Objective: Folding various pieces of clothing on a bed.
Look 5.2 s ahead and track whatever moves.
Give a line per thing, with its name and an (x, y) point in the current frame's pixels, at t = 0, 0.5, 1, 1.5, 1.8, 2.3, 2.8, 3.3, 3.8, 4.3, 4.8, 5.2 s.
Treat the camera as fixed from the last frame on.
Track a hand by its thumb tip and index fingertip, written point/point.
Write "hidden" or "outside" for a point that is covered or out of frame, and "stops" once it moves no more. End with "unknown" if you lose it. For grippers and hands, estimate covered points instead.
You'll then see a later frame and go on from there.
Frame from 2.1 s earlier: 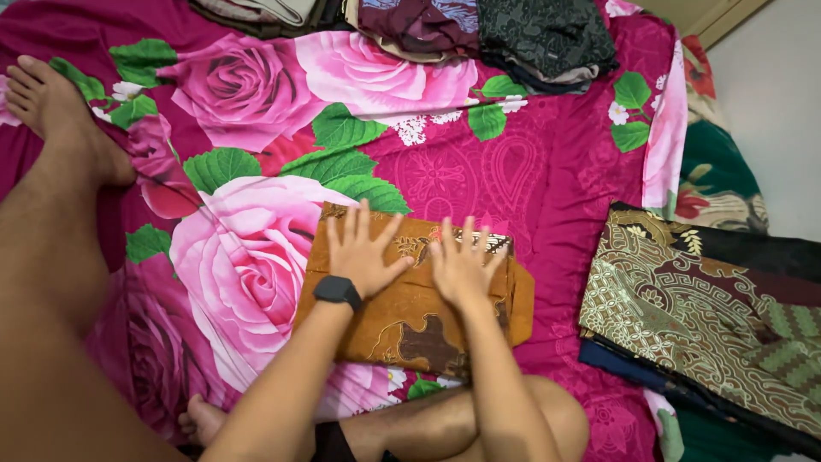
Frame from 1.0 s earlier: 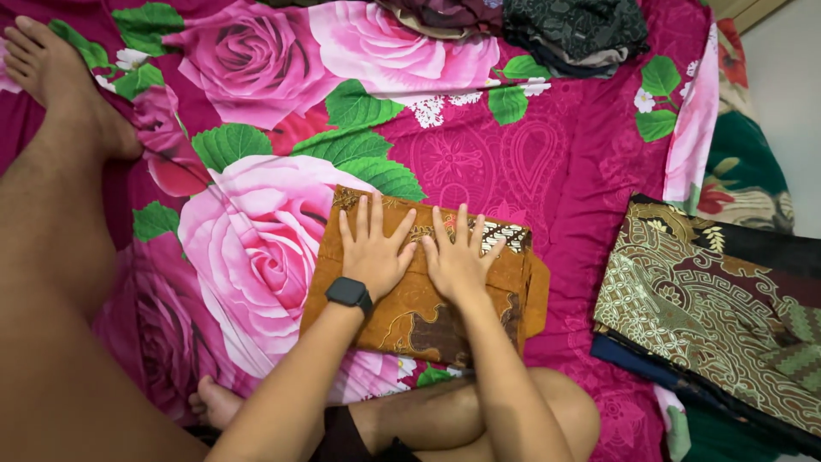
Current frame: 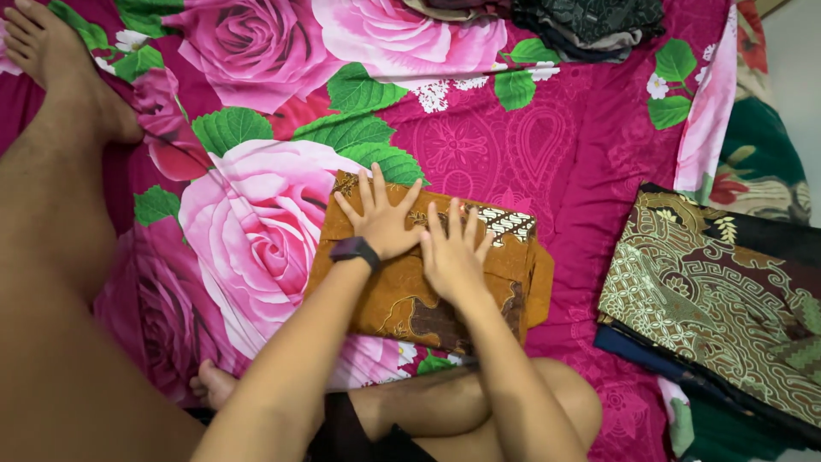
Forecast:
left hand: (429, 230)/(419, 180) (397, 260)/(399, 225) (390, 263)/(405, 233) (394, 313)/(378, 301) (393, 323)/(378, 318) (396, 326)/(380, 317) (345, 314)/(339, 304) (347, 304)/(347, 296) (356, 306)/(355, 304) (347, 296)/(348, 299) (331, 299)/(334, 314) (329, 302)/(327, 310)
right hand: (422, 235)/(436, 204) (418, 240)/(432, 207) (425, 323)/(432, 276) (398, 332)/(414, 327) (391, 333)/(409, 329) (503, 333)/(523, 330) (503, 335)/(527, 331) (436, 356)/(451, 331) (479, 334)/(482, 317) (508, 330)/(501, 320) (471, 345)/(494, 315) (364, 383)/(376, 349)

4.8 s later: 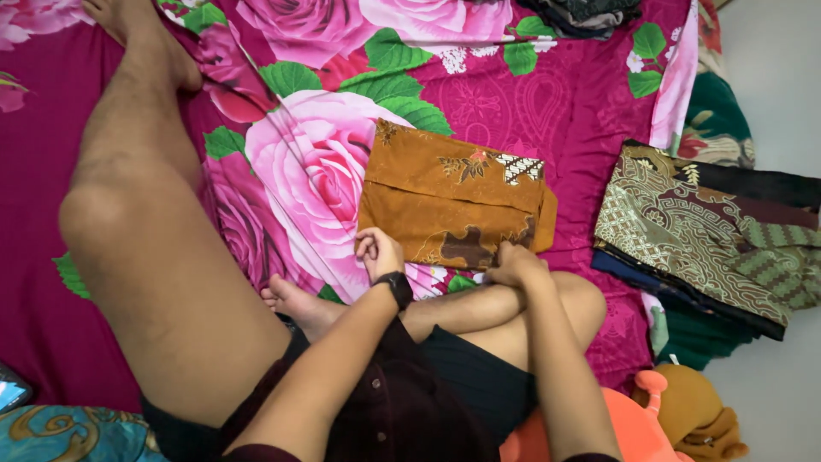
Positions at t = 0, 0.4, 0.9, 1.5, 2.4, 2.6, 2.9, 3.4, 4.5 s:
folded brown batik shirt: (454, 199) (454, 201) (454, 201) (457, 206) (454, 202) (453, 196) (449, 194) (450, 216) (450, 216)
left hand: (362, 242)/(364, 256) (359, 246)/(357, 253) (358, 249)/(357, 254) (382, 247)/(370, 252) (361, 235)/(362, 227) (354, 239)/(355, 232) (355, 240)/(358, 232) (407, 226)/(408, 191) (448, 185)/(439, 144)
right hand: (486, 278)/(503, 255) (410, 290)/(418, 264) (393, 301)/(404, 281) (424, 276)/(432, 260) (476, 257)/(475, 244) (499, 256)/(497, 250) (498, 265)/(497, 251) (407, 248)/(421, 203) (481, 189)/(503, 157)

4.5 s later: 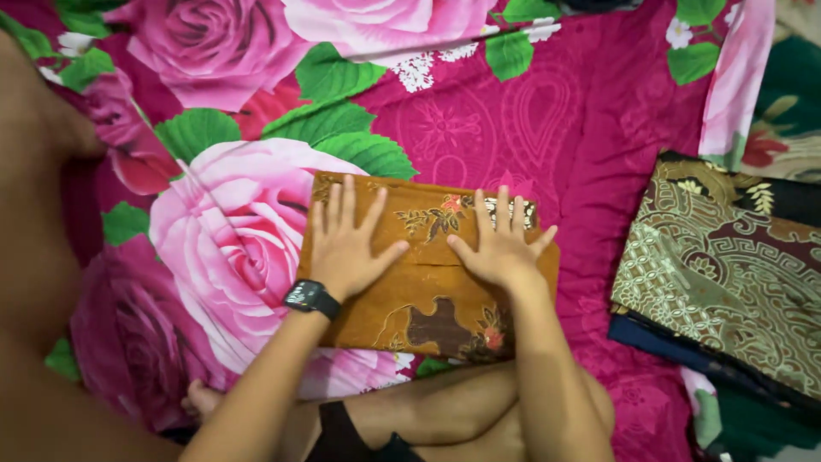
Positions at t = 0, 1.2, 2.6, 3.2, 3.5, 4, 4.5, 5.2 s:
folded brown batik shirt: (426, 268) (420, 156) (401, 232) stops
left hand: (402, 243)/(386, 192) (275, 198)/(260, 192) (376, 290)/(381, 250) (332, 262)/(313, 221) (352, 244)/(340, 204) (363, 190)/(356, 148) (390, 186)/(386, 140) (359, 263)/(352, 221)
right hand: (449, 239)/(478, 191) (558, 257)/(558, 236) (378, 306)/(383, 264) (421, 308)/(449, 266) (442, 245)/(460, 221) (460, 213)/(480, 178) (456, 209)/(462, 180) (368, 283)/(382, 232)

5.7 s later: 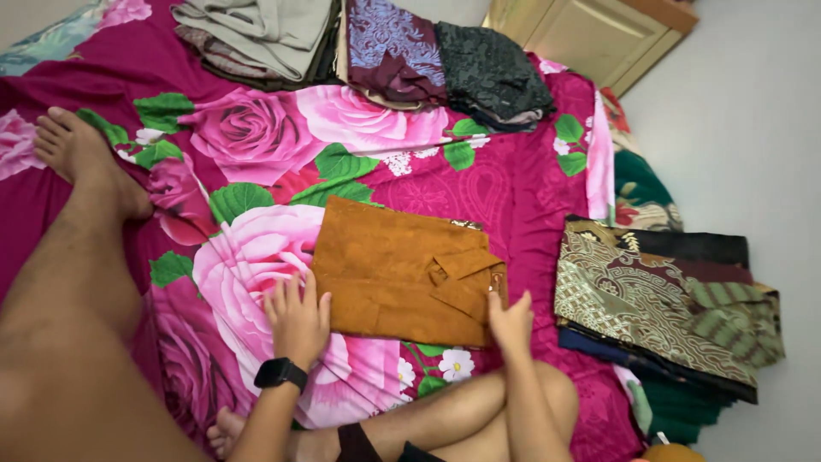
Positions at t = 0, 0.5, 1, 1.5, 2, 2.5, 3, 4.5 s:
folded brown batik shirt: (405, 275) (402, 286) (396, 286) (432, 272) (655, 301) (676, 315) stops
left hand: (327, 297)/(307, 271) (336, 257)/(333, 267) (336, 259)/(341, 252) (374, 244)/(376, 236) (584, 280)/(569, 268) (491, 271)/(495, 261) (364, 249)/(340, 207) (364, 251)/(346, 210)
right hand: (492, 293)/(531, 289) (479, 268)/(479, 271) (470, 273)/(473, 263) (515, 254)/(526, 237) (753, 279)/(810, 267) (530, 274)/(554, 253) (461, 291)/(497, 254) (459, 290)/(499, 253)

